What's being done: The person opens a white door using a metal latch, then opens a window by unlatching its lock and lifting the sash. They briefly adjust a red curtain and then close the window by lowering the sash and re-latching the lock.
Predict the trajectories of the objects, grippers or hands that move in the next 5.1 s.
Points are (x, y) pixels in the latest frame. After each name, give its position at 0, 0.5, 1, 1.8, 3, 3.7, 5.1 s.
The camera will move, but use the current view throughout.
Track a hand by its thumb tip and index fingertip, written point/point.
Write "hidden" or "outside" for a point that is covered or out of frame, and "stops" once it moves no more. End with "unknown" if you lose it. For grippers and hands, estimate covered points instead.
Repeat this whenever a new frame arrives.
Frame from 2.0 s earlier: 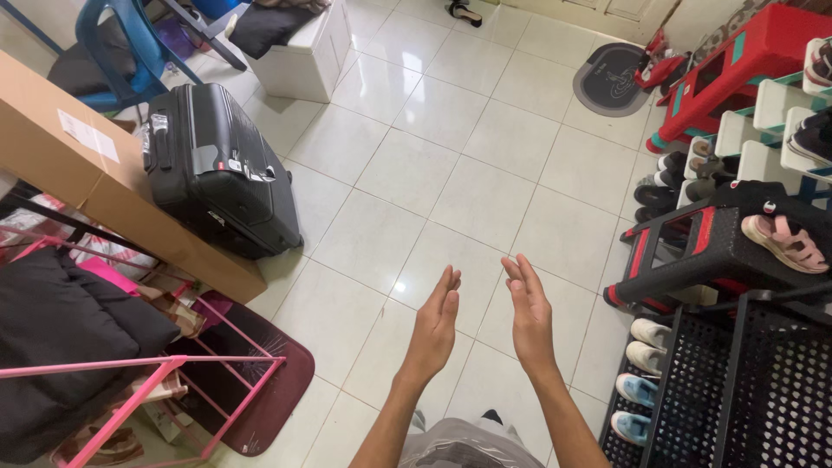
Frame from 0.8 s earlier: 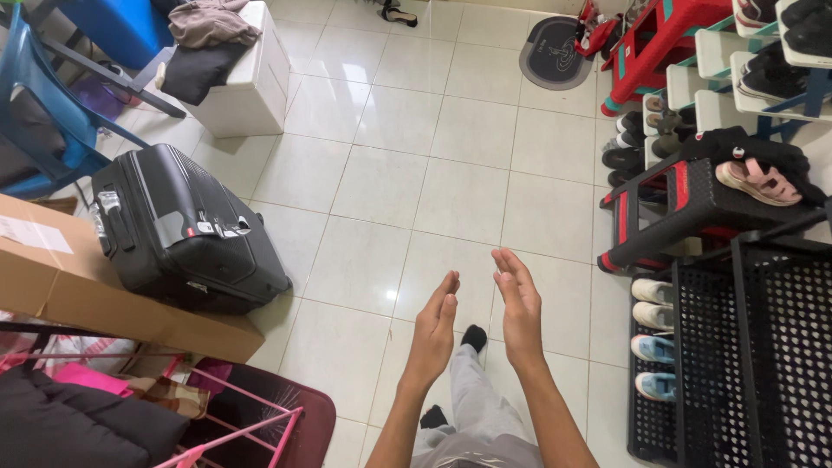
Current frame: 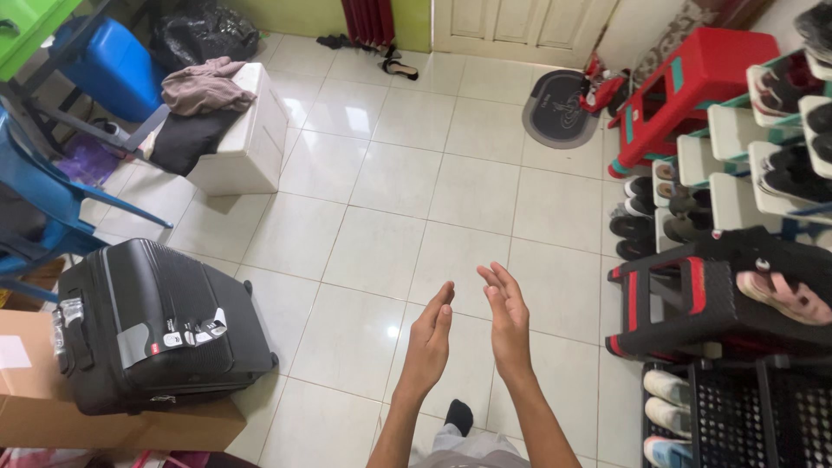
white panelled door: (517, 26) (517, 26) (517, 26) (517, 26) (517, 26) (517, 26) outside
left hand: (447, 305)/(449, 283) (458, 226)/(458, 211) (438, 132)/(440, 121) (430, 35)/(426, 30) outside outside outside
right hand: (493, 286)/(491, 263) (498, 210)/(498, 194) (470, 123)/(469, 113) (470, 32)/(470, 26) outside outside outside

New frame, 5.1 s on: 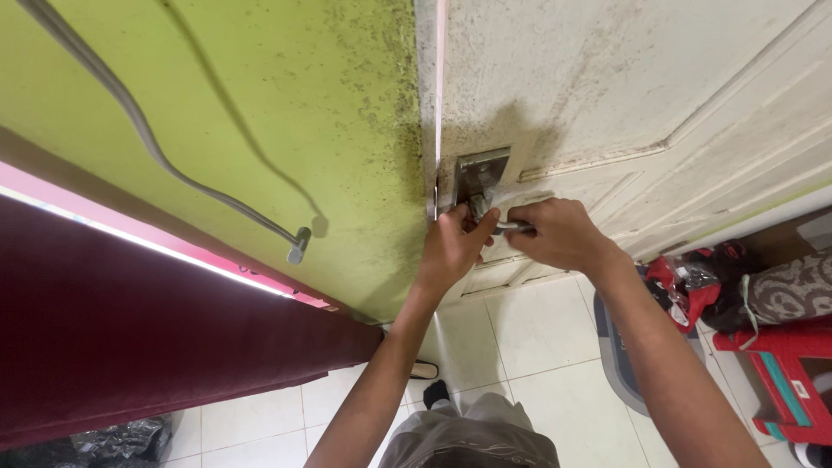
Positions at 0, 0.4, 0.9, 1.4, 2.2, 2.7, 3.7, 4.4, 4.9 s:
white panelled door: (618, 130) (609, 130) (597, 137) (606, 144) (581, 121) (563, 101) (546, 78) (521, 78) (499, 100)
left hand: (498, 211)/(485, 229) (506, 207)/(485, 226) (482, 193)/(467, 198) (479, 172)/(470, 177) (466, 165)/(443, 162) (451, 158)/(438, 155) (445, 164)/(425, 152) (446, 172)/(394, 184) (415, 177)/(371, 152)
right hand: (512, 233)/(516, 231) (506, 227)/(508, 217) (480, 211)/(492, 215) (486, 198)/(489, 195) (468, 180)/(477, 183) (467, 178)/(470, 171) (463, 179)/(468, 174) (455, 180)/(461, 172) (454, 197)/(472, 179)

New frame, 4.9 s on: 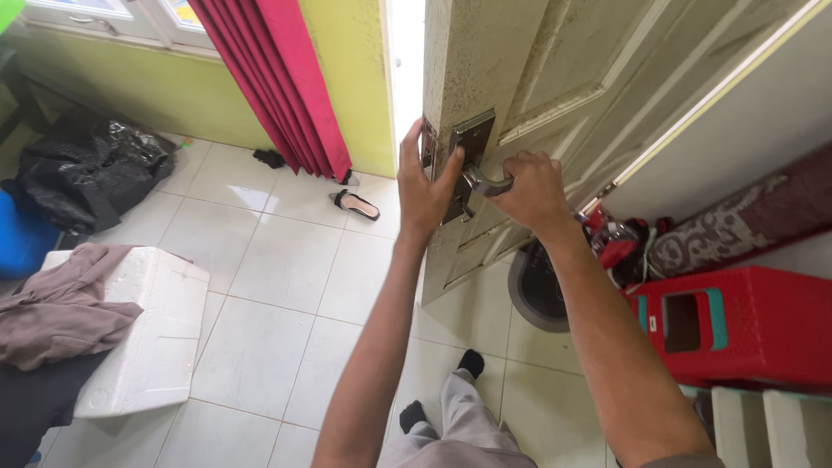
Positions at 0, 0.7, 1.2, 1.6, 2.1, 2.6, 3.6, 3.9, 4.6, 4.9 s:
white panelled door: (546, 117) (545, 133) (588, 146) (666, 181) (819, 223) outside (667, 205) stops
left hand: (459, 151)/(422, 116) (485, 174)/(453, 155) (565, 198)/(514, 178) (654, 277)/(622, 218) (786, 357)/(735, 279) outside/(817, 303) (715, 303)/(716, 277) (536, 273)/(529, 269) (328, 302)/(330, 302) (303, 285)/(305, 284)
right hand: (484, 190)/(506, 177) (512, 216)/(521, 203) (571, 216)/(578, 204) (654, 239)/(670, 228) (794, 279)/(814, 247) outside (762, 354)/(727, 331) (639, 289)/(601, 281) (399, 284)/(378, 287) (350, 254)/(337, 257)

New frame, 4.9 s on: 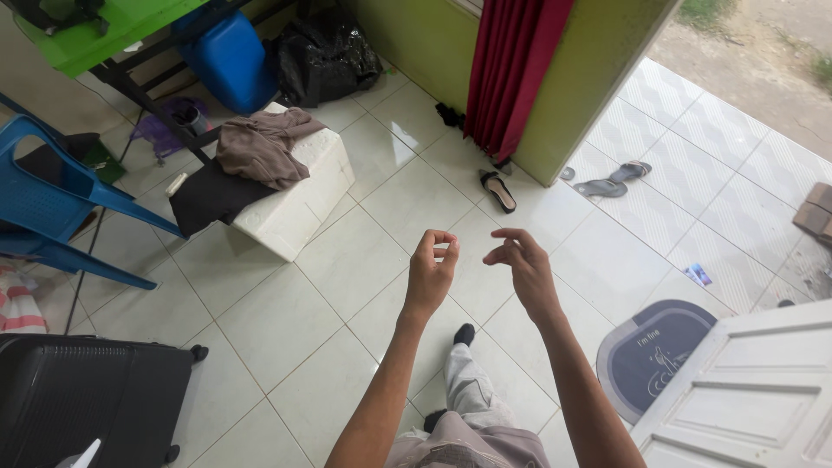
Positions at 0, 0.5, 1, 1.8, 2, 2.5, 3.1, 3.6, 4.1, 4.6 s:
left hand: (456, 242)/(451, 242) (440, 139)/(439, 143) (412, 78)/(415, 85) (385, 18)/(386, 23) outside/(380, 8) outside outside outside outside outside
right hand: (510, 243)/(494, 237) (497, 125)/(485, 123) (466, 61)/(457, 61) (446, 1)/(438, 5) outside outside outside outside outside outside/(415, 1)

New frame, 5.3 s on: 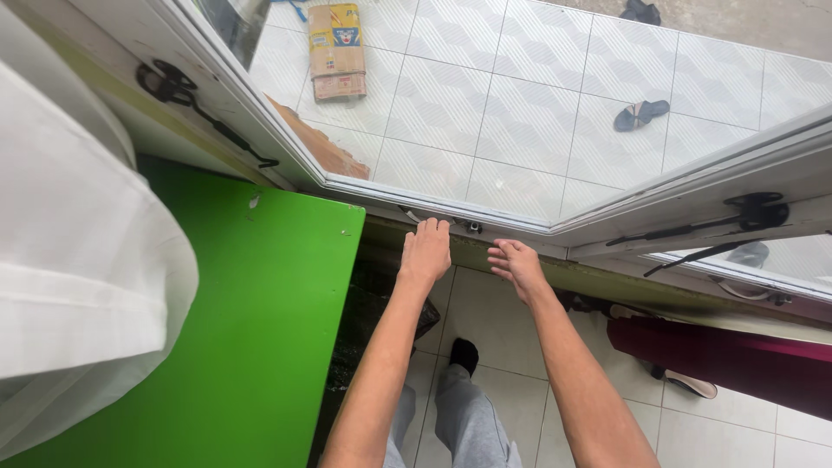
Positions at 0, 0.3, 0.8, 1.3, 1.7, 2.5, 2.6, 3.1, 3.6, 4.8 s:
white-framed glass window sash: (494, 97) (494, 97) (494, 97) (494, 97) (494, 97) (510, 110) (510, 113) (508, 87) (491, 64) (436, 34)
black metal window stay hook: (676, 230) (676, 230) (676, 230) (676, 230) (676, 230) (676, 230) (676, 230) (676, 230) (676, 230) (624, 261)
left hand: (443, 244)/(443, 230) (435, 238)/(440, 221) (438, 230)/(440, 212) (440, 229)/(443, 212) (445, 232)/(450, 213) (437, 270)/(442, 242) (441, 277)/(443, 253) (502, 257)/(502, 219) (544, 213)/(558, 157) (513, 172)/(566, 165)
right hand: (504, 242)/(496, 241) (495, 227)/(490, 227) (491, 221)/(488, 221) (480, 220)/(479, 223) (487, 221)/(486, 225) (532, 246)/(532, 239) (540, 249)/(539, 243) (583, 220)/(577, 210) (575, 184)/(570, 185) (587, 281)/(582, 267)

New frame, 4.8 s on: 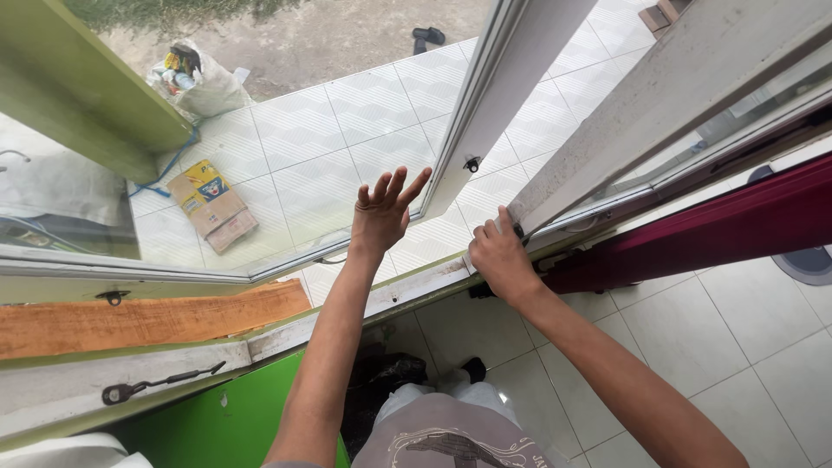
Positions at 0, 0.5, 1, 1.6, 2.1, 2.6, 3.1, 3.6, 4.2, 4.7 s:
white-framed glass window sash: (266, 124) (263, 114) (259, 118) (257, 104) (243, 97) (244, 91) (223, 89) (206, 113) (305, 254) (305, 254)
black metal window stay hook: (512, 231) (455, 256) (438, 214) (475, 162) (468, 156) (468, 159) (458, 160) (525, 276) stops
left hand: (400, 197)/(431, 176) (394, 194)/(424, 169) (371, 188)/(421, 164) (357, 174)/(411, 147) (363, 178)/(413, 151) (362, 179)/(411, 153) (362, 181)/(408, 152) (373, 201)/(390, 157) (377, 267)/(372, 255) (338, 335)/(331, 329)
right hand: (496, 260)/(488, 250) (480, 254)/(479, 252) (458, 229)/(464, 224) (489, 219)/(484, 171) (485, 213)/(475, 170) (482, 220)/(473, 174) (449, 217)/(469, 170) (433, 213)/(437, 173) (402, 255)/(389, 240) (370, 292)/(359, 283)

